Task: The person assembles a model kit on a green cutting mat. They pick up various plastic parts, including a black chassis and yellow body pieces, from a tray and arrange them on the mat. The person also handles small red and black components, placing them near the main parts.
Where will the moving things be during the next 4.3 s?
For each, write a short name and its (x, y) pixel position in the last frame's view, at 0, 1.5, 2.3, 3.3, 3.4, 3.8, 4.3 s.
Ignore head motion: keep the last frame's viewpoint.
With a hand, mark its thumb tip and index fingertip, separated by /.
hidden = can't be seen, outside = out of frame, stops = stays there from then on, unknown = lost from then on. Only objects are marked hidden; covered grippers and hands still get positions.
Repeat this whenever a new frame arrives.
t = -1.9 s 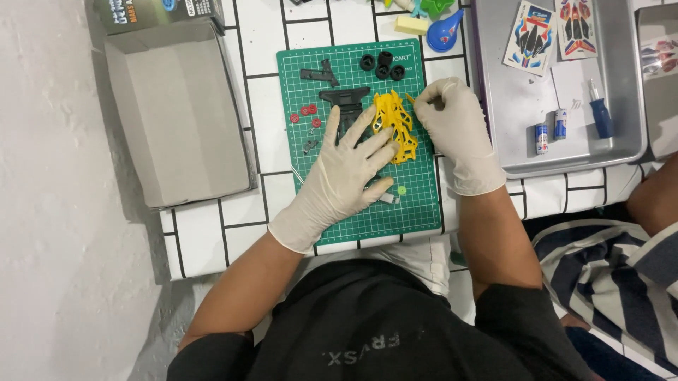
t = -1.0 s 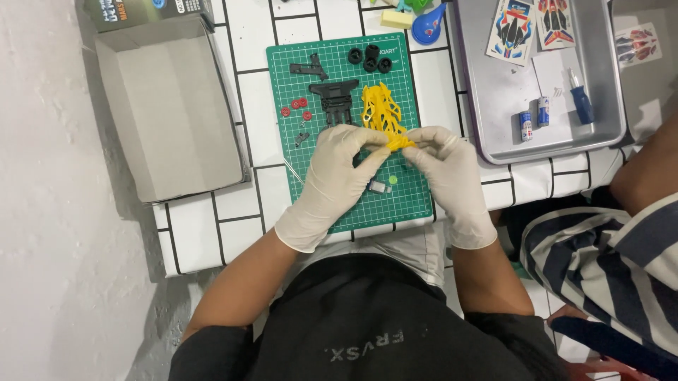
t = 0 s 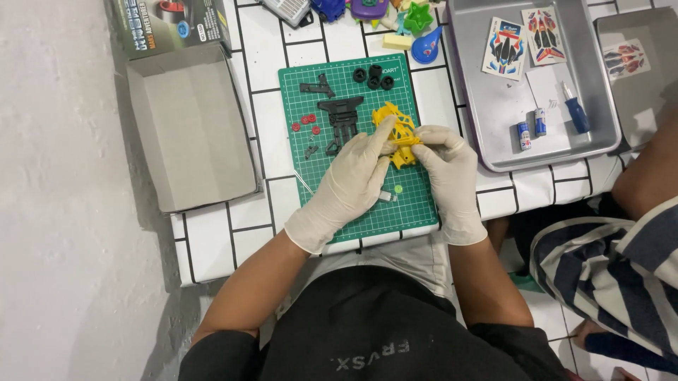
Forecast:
yellow car body shell: (395, 131) (390, 180) (387, 199) (396, 135) (393, 136) (386, 135) (386, 135)
small yellow spoiler piece: (406, 140) (380, 190) (387, 198) (403, 163) (399, 164) stops
left hand: (384, 159)/(391, 116) (380, 201)/(377, 175) (384, 212)/(380, 196) (326, 187)/(299, 101) (316, 205)/(288, 117) (341, 247)/(272, 181) (324, 200)/(289, 154)
right hand: (410, 146)/(418, 139) (390, 201)/(407, 180) (388, 217)/(395, 198) (394, 169)/(418, 120) (391, 171)/(413, 122) (390, 175)/(382, 152) (363, 202)/(356, 185)

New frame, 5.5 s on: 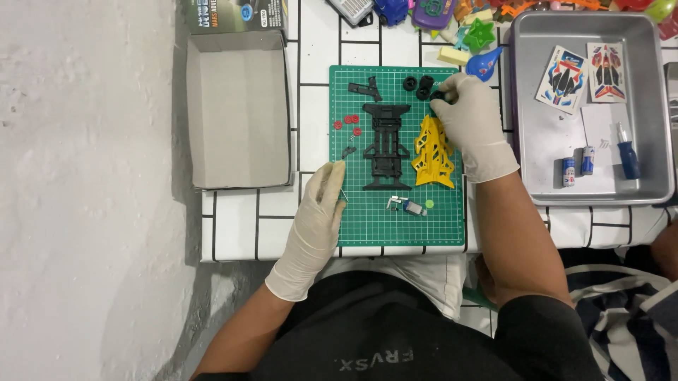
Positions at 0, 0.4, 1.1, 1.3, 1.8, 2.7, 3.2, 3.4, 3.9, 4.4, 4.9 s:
black wheel: (438, 97) (437, 91) (420, 104) (419, 104) (418, 111) (457, 107) (451, 114) stops
thin metal axle: (343, 196) (365, 162) (400, 108) (400, 109) (399, 112) (434, 105) stops
left hand: (344, 201)/(341, 158) (345, 161)/(352, 154) (384, 116)/(387, 107) (385, 114)/(387, 104) (387, 116)/(388, 111) (401, 186)/(392, 181) (394, 206)/(385, 199) (395, 199)/(382, 200) (393, 195)/(376, 196) (392, 189)/(385, 194) (386, 170)/(382, 172)
right hand: (437, 105)/(441, 89) (438, 99)/(431, 79) (420, 111)/(412, 85) (418, 111)/(410, 85) (416, 116)/(405, 90) (453, 113)/(449, 97) (448, 178)/(447, 161) (439, 200)/(437, 184) (398, 210)/(397, 195) (391, 202)/(396, 190) (406, 171)/(408, 172)

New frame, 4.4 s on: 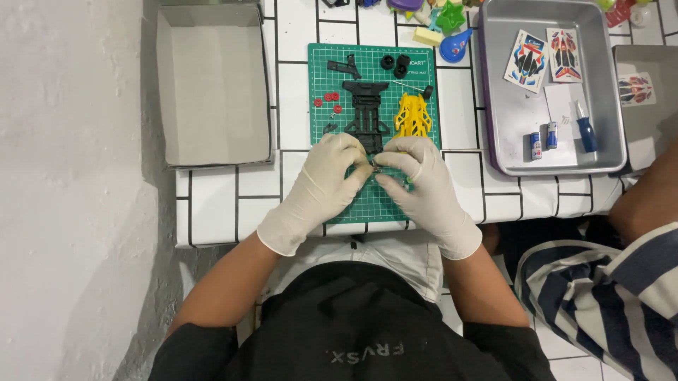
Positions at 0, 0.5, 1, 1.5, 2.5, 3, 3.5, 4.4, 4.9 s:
metal contact piece: (374, 165) hidden hidden hidden (367, 143) stops
tiny dark metal clip: (372, 181) (372, 181) (372, 181) (372, 181) (372, 181) (376, 171) (381, 158) (373, 155) (373, 151)
left hand: (374, 161)/(366, 168) (366, 142)/(363, 146) (361, 157)/(357, 127) (361, 156)/(357, 127) (362, 153)/(360, 125) (353, 130)/(355, 113) (379, 155)/(385, 142) (373, 147)/(377, 134) (378, 154)/(381, 135)
right hand: (373, 173)/(377, 160) (387, 144)/(388, 143) (379, 133)/(378, 133) (376, 138)/(379, 138) (386, 174)/(383, 169) (375, 184)/(375, 179) (386, 164)/(385, 159) (378, 159)/(376, 157) (375, 156)/(376, 156)

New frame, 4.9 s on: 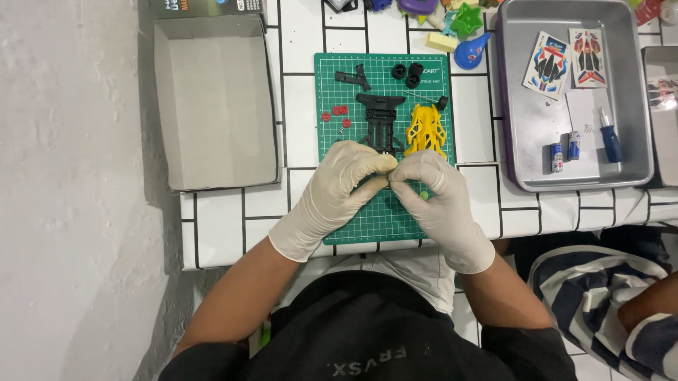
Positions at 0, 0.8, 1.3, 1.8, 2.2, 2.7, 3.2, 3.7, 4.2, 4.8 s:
tiny dark metal clip: (389, 176) (374, 156) hidden hidden hidden hidden hidden hidden hidden hidden
left hand: (394, 178)/(398, 160) (375, 169)/(366, 121) (376, 173)/(367, 124) (376, 169)/(364, 122) (378, 169)/(364, 123) (377, 171)/(365, 123) (376, 171)/(365, 123) (374, 172)/(366, 122) (373, 171)/(366, 121) (371, 150)/(374, 129)
right hand: (391, 180)/(393, 182) (384, 156)/(383, 155) (383, 151)/(383, 152) (384, 151)/(383, 152) (384, 148)/(380, 145) (380, 152)/(381, 150) (390, 151)/(384, 145) (388, 158)/(381, 147) (400, 156)/(388, 146) (391, 195)/(396, 192)

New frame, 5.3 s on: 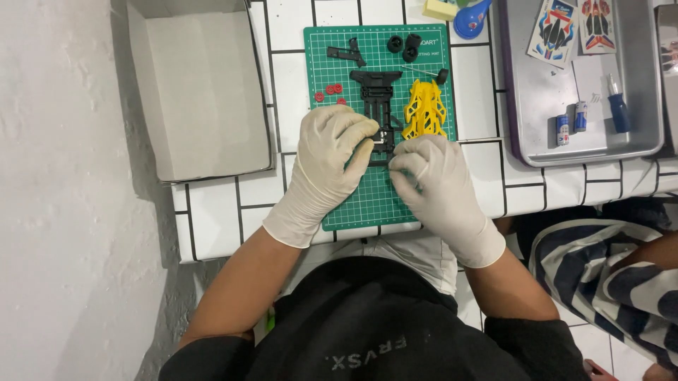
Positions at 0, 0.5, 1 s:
left hand: (377, 133)/(376, 122) (388, 146)/(387, 136) (385, 144)/(381, 127)
right hand: (396, 168)/(396, 169) (378, 154)/(379, 139) (385, 141)/(378, 132)

